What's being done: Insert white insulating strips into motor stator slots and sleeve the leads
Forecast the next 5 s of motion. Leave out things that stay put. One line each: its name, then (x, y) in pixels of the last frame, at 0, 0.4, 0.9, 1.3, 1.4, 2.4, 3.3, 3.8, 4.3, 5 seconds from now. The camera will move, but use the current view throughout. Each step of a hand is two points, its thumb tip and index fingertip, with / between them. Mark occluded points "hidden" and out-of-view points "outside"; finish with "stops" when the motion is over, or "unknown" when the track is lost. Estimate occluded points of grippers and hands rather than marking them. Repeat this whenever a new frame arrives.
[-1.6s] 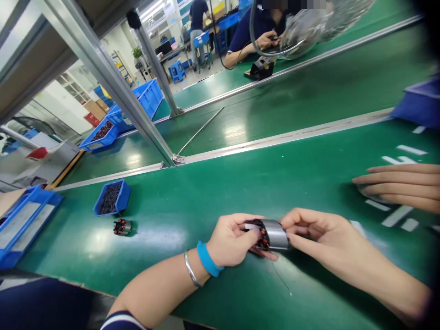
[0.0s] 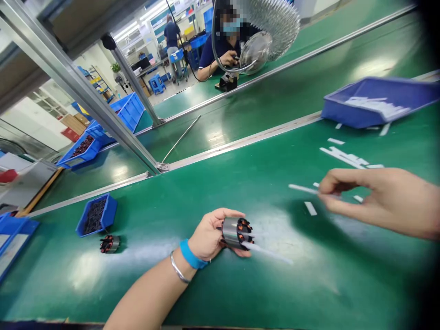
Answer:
tall steel motor stator: (236, 233) (244, 226) (257, 234) (263, 231) (261, 233) (227, 222) (253, 233) (266, 240) (239, 237) (230, 233)
white insulating strip: (267, 252) (270, 234) hidden hidden hidden hidden hidden hidden hidden hidden
white insulating strip: (306, 190) (261, 223) (233, 226) (234, 226) (232, 226) hidden hidden hidden hidden hidden
white insulating strip: hidden hidden hidden hidden hidden (339, 152) (265, 226) (269, 232) (263, 232) hidden
white insulating strip: hidden hidden hidden hidden hidden hidden hidden hidden (338, 153) (314, 169)
left hand: (244, 237)/(244, 221) (233, 234)/(247, 215) (247, 232)/(247, 218) (245, 230)/(248, 222) (238, 228)/(246, 225) (243, 225)/(236, 216) (250, 233)/(251, 218) (242, 243)/(246, 234) (251, 235)/(240, 226) (246, 239)/(240, 222)
right hand: (317, 197)/(325, 201) (256, 221)/(263, 232) (252, 227)/(261, 233) (243, 226)/(257, 234) (245, 226)/(263, 235) (334, 160)/(357, 160) (256, 230)/(268, 235) (250, 240)/(272, 243) (341, 159)/(348, 162) (319, 174)/(317, 169)

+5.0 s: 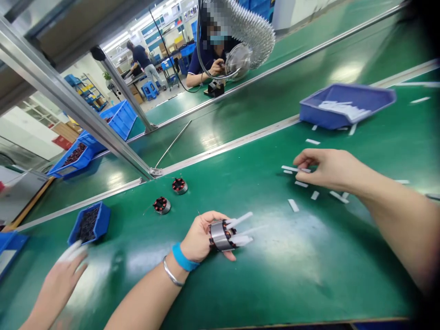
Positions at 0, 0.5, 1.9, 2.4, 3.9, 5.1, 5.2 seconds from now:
tall steel motor stator: (223, 235) (227, 229) (263, 233) (262, 237) outside stops
white insulating strip: (296, 170) (240, 219) (248, 219) (252, 226) hidden hidden hidden
left hand: (235, 239)/(230, 223) (230, 235)/(230, 219) (238, 239)/(241, 226) (239, 235)/(246, 229) (193, 202)/(185, 192) (365, 154)/(335, 118) (367, 158)/(343, 120)
right hand: (300, 174)/(298, 169) (245, 232)/(250, 233) (244, 236)/(246, 236) (239, 238)/(261, 246) (365, 163)/(393, 150) (360, 133)/(345, 133) (364, 133)/(343, 129)

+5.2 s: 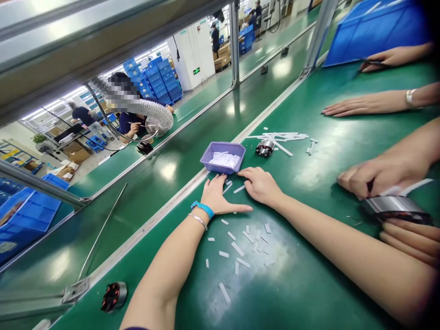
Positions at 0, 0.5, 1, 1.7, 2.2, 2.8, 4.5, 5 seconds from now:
bunch of short white strip offcuts: (246, 246) (238, 257) (236, 260) (243, 272) (251, 254) (239, 272) (227, 283) (241, 264)
left hand: (253, 209)/(230, 174) outside/(214, 229) outside/(217, 227) outside/(212, 224) (269, 297)/(231, 206) outside/(209, 244) (220, 133)/(224, 147) outside/(230, 258)
right hand: (245, 181)/(235, 178) (252, 241)/(235, 223) (239, 251)/(231, 246) (255, 213)/(255, 216) (233, 217)/(228, 204) (255, 287)/(242, 236) unknown

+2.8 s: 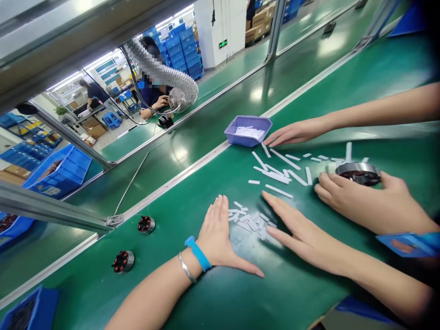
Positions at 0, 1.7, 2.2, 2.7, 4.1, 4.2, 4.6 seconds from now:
bunch of short white strip offcuts: (249, 221) (237, 230) (251, 218) (264, 223) hidden hidden (245, 222)
left hand: (264, 279)/(227, 197) (249, 104)/(249, 119) (265, 262)/(243, 210) (284, 226)/(257, 179) (257, 225)/(264, 224) (254, 227)/(261, 225) (252, 227)/(247, 218)

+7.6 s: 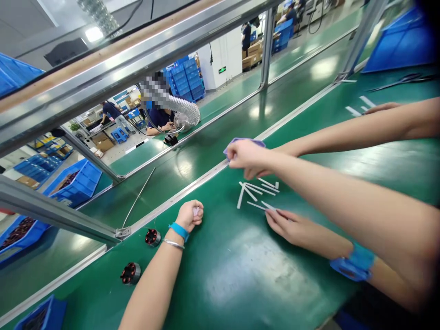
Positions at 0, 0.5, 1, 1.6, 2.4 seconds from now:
bunch of short white strip offcuts: (197, 212) (235, 147) hidden hidden hidden
left hand: (206, 201)/(206, 203) (233, 132)/(234, 135) (205, 230)/(204, 219) (120, 307)/(116, 289) (139, 292)/(118, 276)

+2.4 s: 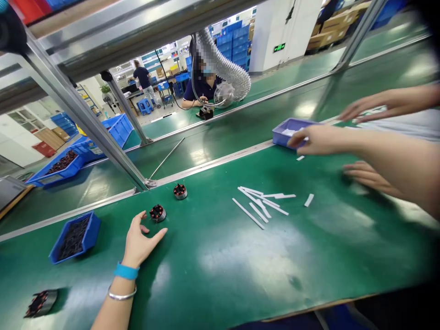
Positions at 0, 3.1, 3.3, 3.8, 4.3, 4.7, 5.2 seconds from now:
small blue bin of black sleeves: (75, 237) (93, 229) (123, 216) (152, 207) stops
short copper-wound stator: (158, 214) (158, 214) (158, 214) (158, 214) (163, 261) stops
left hand: (164, 227)/(146, 211) (85, 229)/(81, 229) (116, 216)/(114, 214) (142, 229)/(135, 220) (167, 260)/(170, 246) (167, 262)/(171, 248) (167, 263)/(171, 250)

